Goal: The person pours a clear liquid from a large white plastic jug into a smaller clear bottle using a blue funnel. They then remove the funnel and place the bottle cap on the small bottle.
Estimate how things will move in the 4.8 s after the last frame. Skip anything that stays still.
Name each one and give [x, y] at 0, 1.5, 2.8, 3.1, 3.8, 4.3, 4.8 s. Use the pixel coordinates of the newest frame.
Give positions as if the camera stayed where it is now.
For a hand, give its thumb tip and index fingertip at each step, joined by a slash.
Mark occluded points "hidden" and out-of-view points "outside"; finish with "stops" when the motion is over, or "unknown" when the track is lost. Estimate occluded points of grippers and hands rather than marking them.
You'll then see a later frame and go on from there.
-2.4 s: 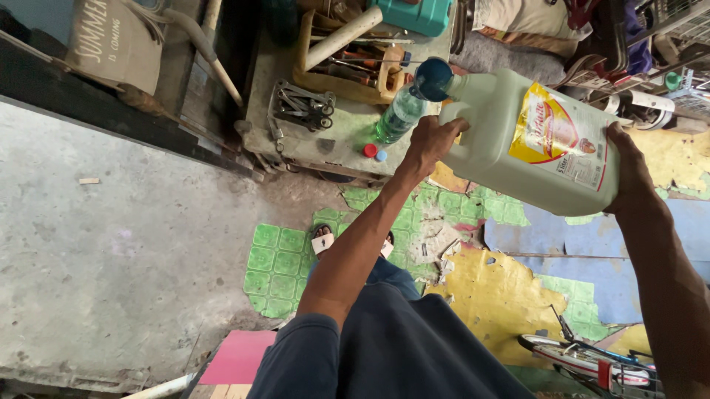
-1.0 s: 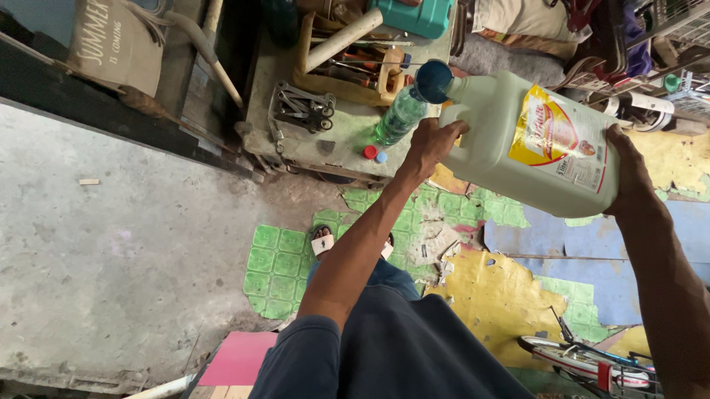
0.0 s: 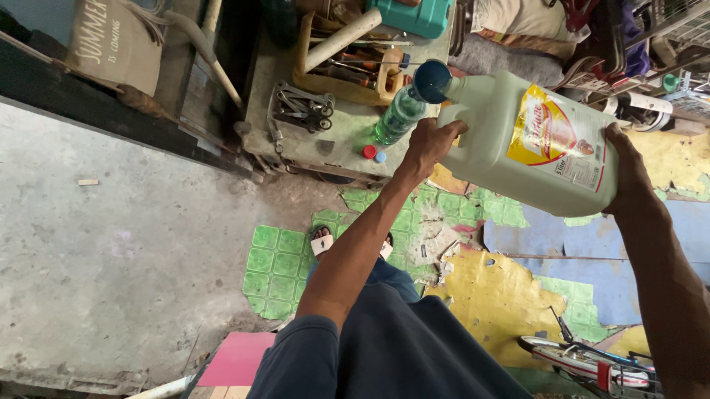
large white plastic jug: [532, 144] [531, 144] [507, 152] [505, 150] [459, 183] [354, 208] [319, 200]
left hand: [463, 127]/[460, 134] [462, 127]/[460, 134] [466, 128]/[460, 127] [480, 130]/[476, 128] [459, 200]/[443, 186] [363, 228]/[347, 223] [330, 217]/[318, 213]
right hand: [613, 129]/[584, 129] [612, 128]/[583, 130] [571, 155]/[537, 145] [566, 158]/[522, 147] [485, 149]/[464, 161] [376, 158]/[379, 142] [355, 161]/[352, 134]

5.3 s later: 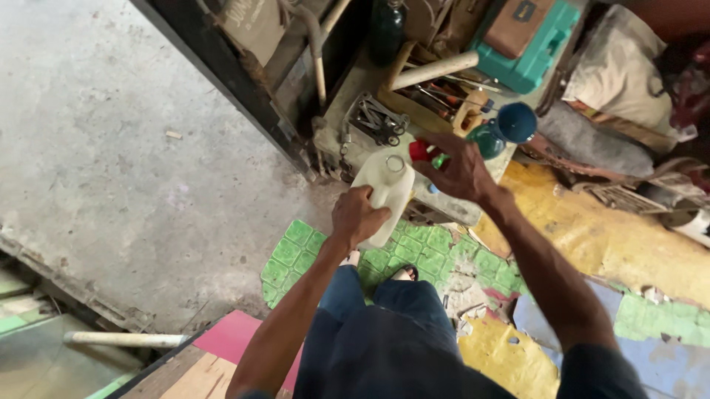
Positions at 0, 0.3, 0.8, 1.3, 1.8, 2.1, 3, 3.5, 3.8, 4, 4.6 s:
large white plastic jug: [384, 194] [411, 179] [426, 158] [426, 153] stops
blue funnel: [515, 123] [515, 123] [515, 123] [515, 123] [515, 123] [515, 123] [515, 123] [515, 123] [511, 119] [508, 123] [531, 115]
red jug cap: [418, 151] [430, 145] [447, 131] [447, 126] [446, 127] [450, 123] [446, 117] [454, 114] stops
left hand: [386, 213]/[374, 207] [408, 194]/[396, 184] [425, 172]/[415, 166] [426, 169]/[416, 162] [430, 166]/[420, 160] [431, 164]/[420, 155] [431, 164]/[419, 160] [428, 163]/[418, 160] [444, 153]/[426, 115] [451, 143]/[436, 109] [455, 133]/[447, 108]
right hand: [419, 164]/[420, 137] [431, 159]/[421, 132] [444, 143]/[443, 119] [437, 139]/[444, 119] [438, 140]/[457, 126] [442, 140]/[448, 115] [433, 129]/[450, 123] [439, 122]/[469, 100] [497, 148]/[509, 91] [498, 157]/[502, 97] [518, 144]/[523, 92]

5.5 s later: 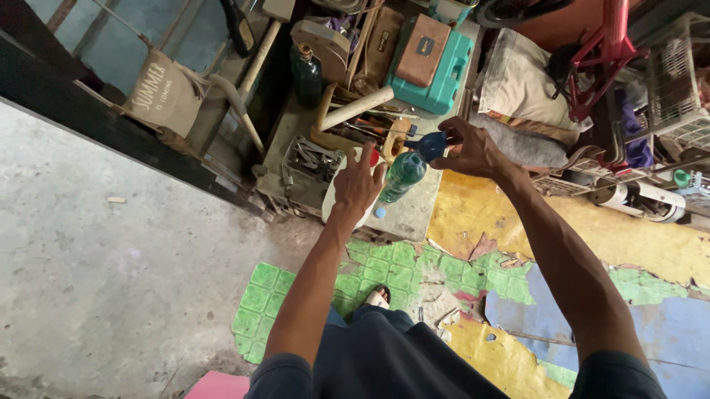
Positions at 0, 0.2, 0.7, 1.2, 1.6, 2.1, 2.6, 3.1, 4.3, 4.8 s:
blue funnel: [429, 145] [434, 144] [433, 143] [370, 150] [367, 160] stops
small light blue bottle cap: [380, 212] [380, 212] [380, 212] [380, 212] [380, 212] [380, 212] [408, 187] [442, 157] [415, 156] [415, 159]
left hand: [381, 166]/[368, 142] [379, 172]/[362, 140] [376, 181]/[353, 145] [374, 182]/[336, 151] [375, 182]/[346, 145] [377, 183]/[347, 143] [382, 186]/[354, 139] [395, 185]/[377, 153] [423, 172]/[403, 165] [421, 171]/[399, 146]
right hand: [434, 166]/[441, 127] [436, 165]/[447, 130] [428, 165]/[444, 133] [367, 176]/[377, 130] [381, 175]/[389, 132] [379, 222]/[383, 206] [376, 215]/[370, 206] [440, 163]/[445, 151] [404, 158]/[415, 148] [408, 165]/[406, 156]

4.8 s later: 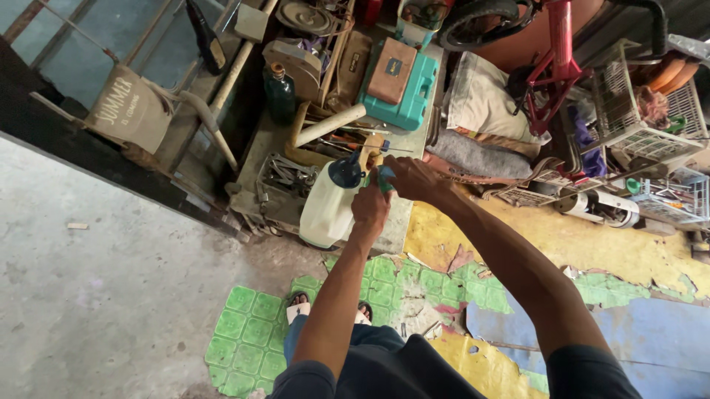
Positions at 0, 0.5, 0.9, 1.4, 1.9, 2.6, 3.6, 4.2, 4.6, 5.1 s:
clear plastic bottle: [383, 182] [382, 186] [383, 193] [417, 147] [299, 98] [241, 115] [257, 108] [266, 109] stops
small light blue bottle cap: [387, 172] [388, 175] [395, 177] [435, 100] [336, 37] [254, 85] [263, 78] stops
left hand: [394, 184]/[372, 161] [396, 191]/[382, 189] [359, 194]/[355, 187] [339, 202]/[320, 188] [301, 201]/[296, 200] [247, 210]/[241, 208] [258, 203]/[256, 208] [313, 188]/[310, 190] [327, 185]/[324, 184] [324, 201]/[318, 194]
right hand: [381, 178]/[379, 170] [380, 179]/[380, 165] [390, 183]/[390, 167] [426, 102]/[433, 96] [329, 44]/[343, 36] [244, 86]/[255, 72] [251, 83]/[267, 65] [367, 148]/[383, 154] [351, 208]/[351, 216] [333, 195]/[342, 204]

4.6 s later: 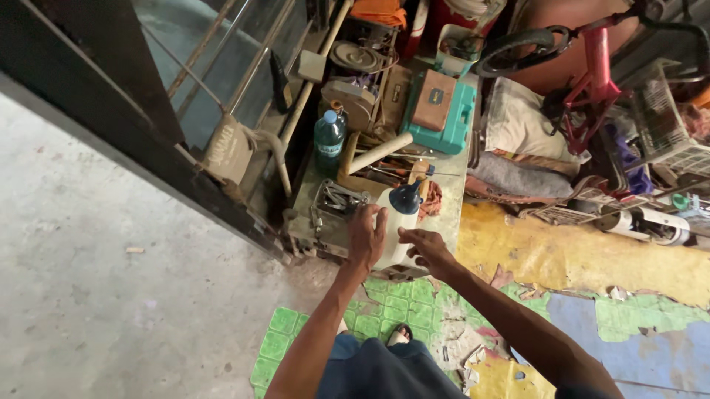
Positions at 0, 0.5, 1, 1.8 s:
large white plastic jug: [394, 229] [390, 223] [377, 265] [366, 383]
blue funnel: [406, 198] [403, 196] [370, 234] [341, 388]
left hand: [385, 210]/[380, 210] [381, 226]/[374, 219] [354, 268]/[348, 263] outside
right hand: [403, 231]/[402, 238] [385, 219]/[393, 228] [371, 258]/[376, 264] [375, 359]/[371, 359]

